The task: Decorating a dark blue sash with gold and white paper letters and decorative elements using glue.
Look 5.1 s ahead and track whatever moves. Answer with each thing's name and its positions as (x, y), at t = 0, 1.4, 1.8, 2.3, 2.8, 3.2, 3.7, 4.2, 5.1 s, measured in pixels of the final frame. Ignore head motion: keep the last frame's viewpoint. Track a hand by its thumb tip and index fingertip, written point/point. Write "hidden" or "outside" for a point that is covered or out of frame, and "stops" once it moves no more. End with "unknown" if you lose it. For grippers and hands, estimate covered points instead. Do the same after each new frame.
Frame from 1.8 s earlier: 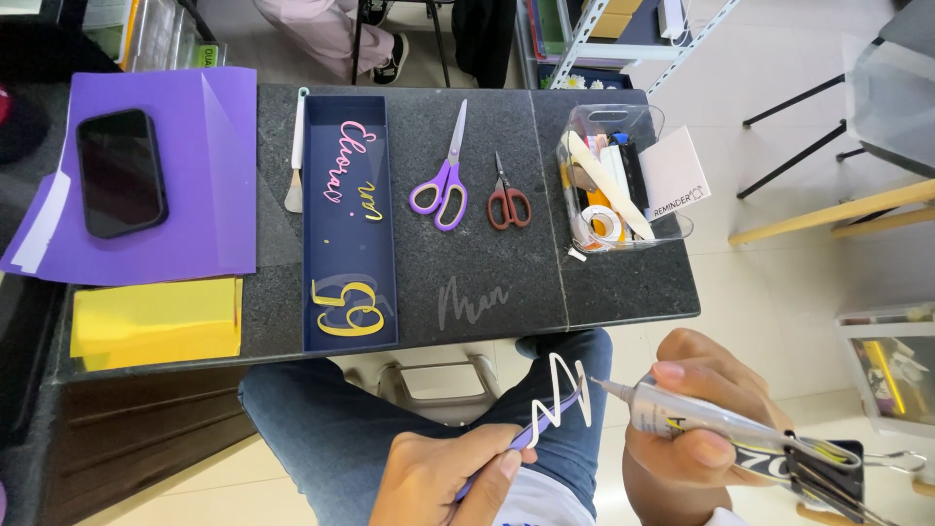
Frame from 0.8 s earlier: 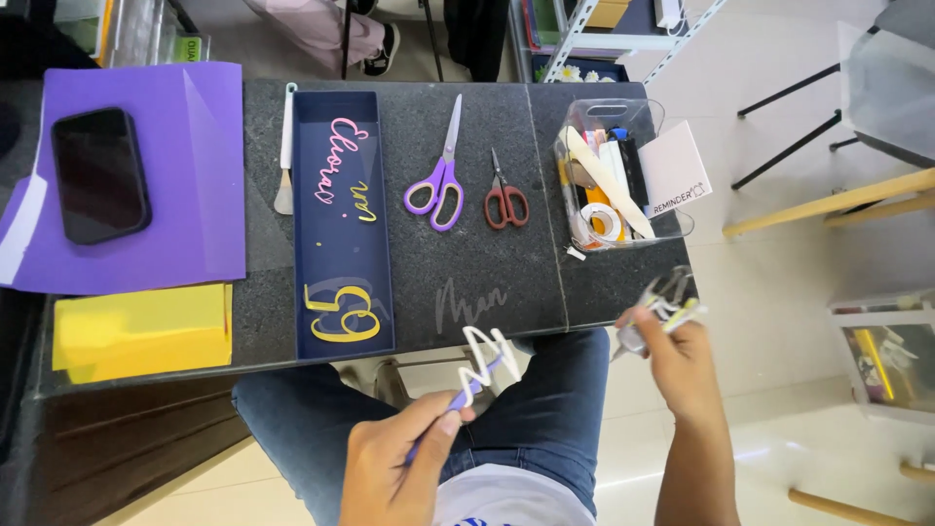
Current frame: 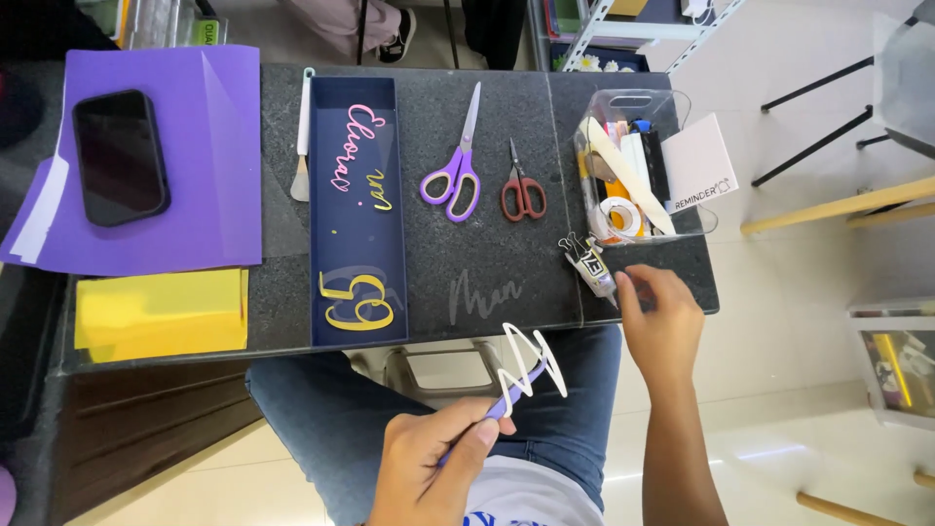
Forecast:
purple tweezers: (501, 405) (514, 435) (444, 376) (502, 391) (542, 445) (538, 441) (538, 433) stops
gold paper letter M with white back: (529, 368) (587, 369) (651, 362) (682, 382) (651, 404) (636, 405) (634, 403) (631, 398) (628, 397)
left hand: (488, 424)/(513, 425) (497, 450)/(510, 462) (437, 390)/(449, 403) (496, 404)/(510, 406) (523, 468)/(539, 443) (520, 463)/(537, 440) (512, 449)/(536, 447) (512, 446)/(529, 451) (516, 447)/(540, 439)
right hand: (620, 278)/(625, 276) (616, 391)/(597, 413) (679, 391)/(656, 410) (706, 418)/(676, 430) (684, 432)/(646, 448) (670, 435)/(636, 450) (664, 432)/(634, 448) (657, 425)/(626, 441) (656, 424)/(623, 439)

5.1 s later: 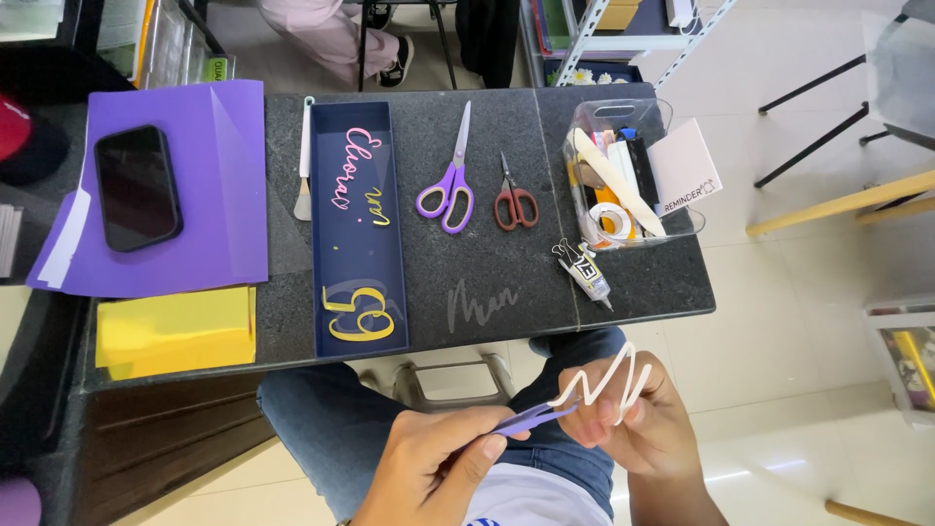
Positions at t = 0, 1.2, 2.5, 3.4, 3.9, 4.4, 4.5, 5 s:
purple tweezers: (520, 422) (496, 350) (555, 284) stops
gold paper letter M with white back: (605, 384) (640, 384) (589, 341) (493, 392) (491, 419) (502, 457) (502, 459) (504, 451)
left hand: (500, 437)/(525, 431) (491, 357)/(504, 369) (534, 407)/(510, 341) (513, 432)/(501, 397) (484, 456)/(499, 434) (482, 495)/(508, 475) (484, 496)/(508, 475) (483, 485)/(507, 469)
right hand: (630, 408)/(603, 426) (665, 419)/(634, 432) (599, 361)/(603, 347) (517, 419)/(520, 397) (534, 451)/(550, 402) (550, 453)/(530, 427) (540, 453)/(528, 433) (556, 419)/(553, 429)

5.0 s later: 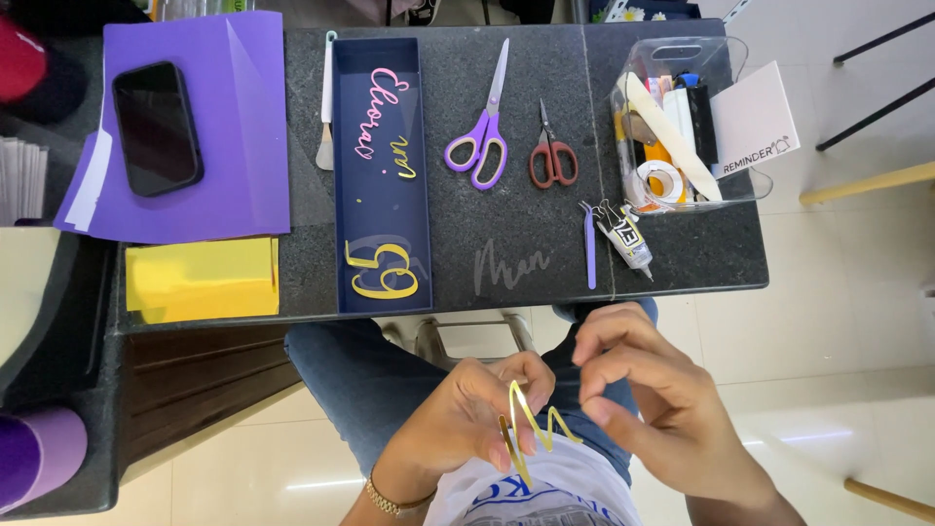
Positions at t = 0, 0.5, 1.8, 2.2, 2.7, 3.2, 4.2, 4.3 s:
gold paper letter M with white back: (530, 427) (516, 413) (554, 398) (556, 395) (539, 395) (539, 408) (553, 421) (551, 421)
left hand: (506, 462)/(532, 445) (485, 449)/(516, 431) (542, 434)/(560, 409) (540, 425)/(559, 412) (512, 426)/(538, 414) (513, 439)/(539, 427) (544, 457)/(557, 431) (545, 461)/(558, 432)
right hand: (590, 398)/(586, 408) (813, 326)/(816, 347) (554, 407)/(565, 425) (575, 414)/(565, 433) (588, 398)/(592, 396) (641, 408)/(647, 401) (596, 421)/(571, 406) (588, 420)/(565, 408)

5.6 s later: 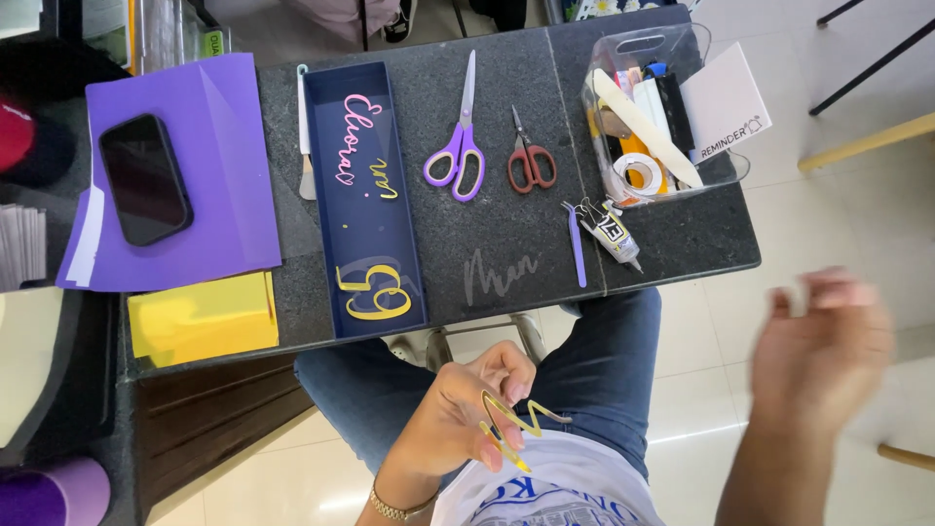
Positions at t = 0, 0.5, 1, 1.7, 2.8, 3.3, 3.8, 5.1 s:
gold paper letter M with white back: (514, 424) (547, 421) (537, 415) (540, 416) (543, 400) (507, 316) (476, 279) (481, 274)
left hand: (500, 462)/(517, 437) (542, 461)/(553, 432) (527, 447)/(540, 428) (523, 451)/(541, 435) (517, 429)/(541, 418) (468, 349)/(479, 336) (466, 332)/(469, 307) (465, 304)/(470, 278)
right hand: (826, 303)/(832, 309) (613, 377)/(599, 384) (554, 452)/(553, 374) (552, 453)/(558, 372) (544, 432)/(540, 357) (505, 341)/(504, 280) (480, 300)/(475, 250) (478, 297)/(473, 248)

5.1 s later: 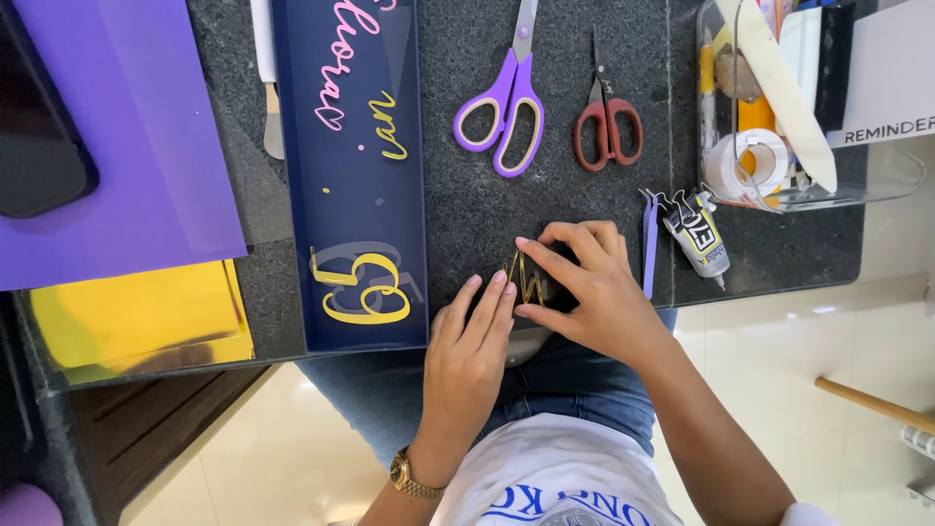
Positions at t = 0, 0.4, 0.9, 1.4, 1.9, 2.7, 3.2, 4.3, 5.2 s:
gold paper letter M with white back: (526, 281) (528, 281) (528, 284) (540, 322) (539, 324) (567, 372) (571, 378) (574, 390) (596, 389)
clear plastic word cutout: (548, 286) (548, 286) (548, 286) (574, 322) (579, 331) (614, 374) (618, 381) (624, 379) (642, 396)
left hand: (503, 320)/(512, 288) (502, 317)/(513, 285) (507, 320)/(514, 289) (523, 356)/(532, 326) (518, 366)/(519, 328) (564, 390)/(564, 383) (584, 395)/(581, 367) (592, 375)/(597, 378) (612, 409)/(610, 400)
right hand: (517, 305)/(517, 244) (516, 306)/(515, 244) (544, 324)/(548, 270) (579, 344)/(556, 339) (543, 337)/(542, 340) (569, 384)/(574, 389) (572, 389)/(577, 395) (575, 394)/(578, 398) (613, 394)/(603, 393)

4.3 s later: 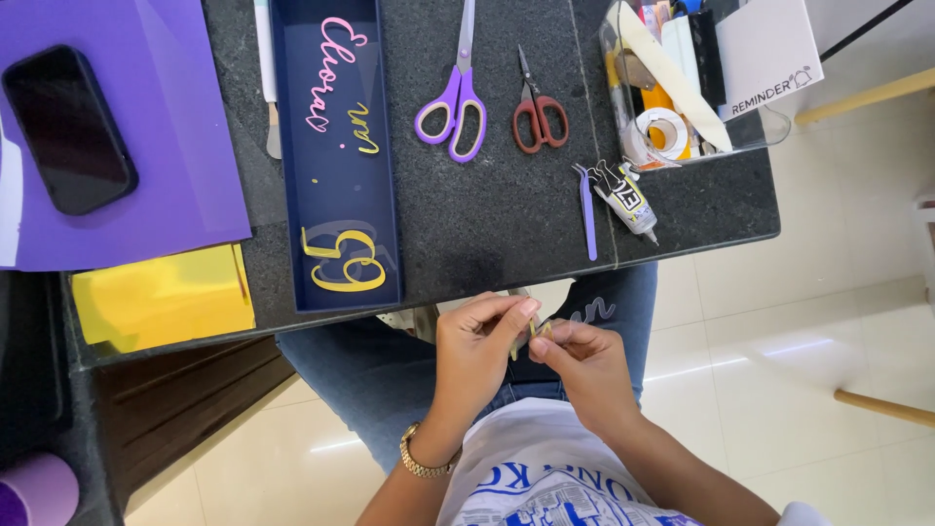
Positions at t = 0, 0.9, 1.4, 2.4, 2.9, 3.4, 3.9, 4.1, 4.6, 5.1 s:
gold paper letter M with white back: (526, 330) (541, 322) (541, 323) (530, 314) (542, 322) (555, 333) (563, 359) (577, 357) (589, 353) (591, 348)
clear plastic word cutout: (568, 317) (581, 324) (582, 322) (571, 311) (581, 314) (593, 329) (599, 352) (610, 354) (618, 357) (623, 357)
left hand: (532, 304)/(538, 309) (549, 328)/(549, 323) (553, 347)/(550, 332) (542, 338)/(535, 324) (513, 331)/(543, 336) (540, 378)/(542, 365) (555, 398)/(552, 389) (563, 398)/(560, 391) (569, 396)/(569, 392) (573, 405)/(571, 401)
right hand: (533, 344)/(536, 346) (561, 332)/(552, 332) (559, 328)/(558, 336) (567, 347)/(560, 348) (572, 344)/(574, 345) (585, 363)/(592, 368) (604, 408)/(572, 374) (566, 390)/(549, 379) (569, 360)/(562, 376) (575, 344)/(574, 367)

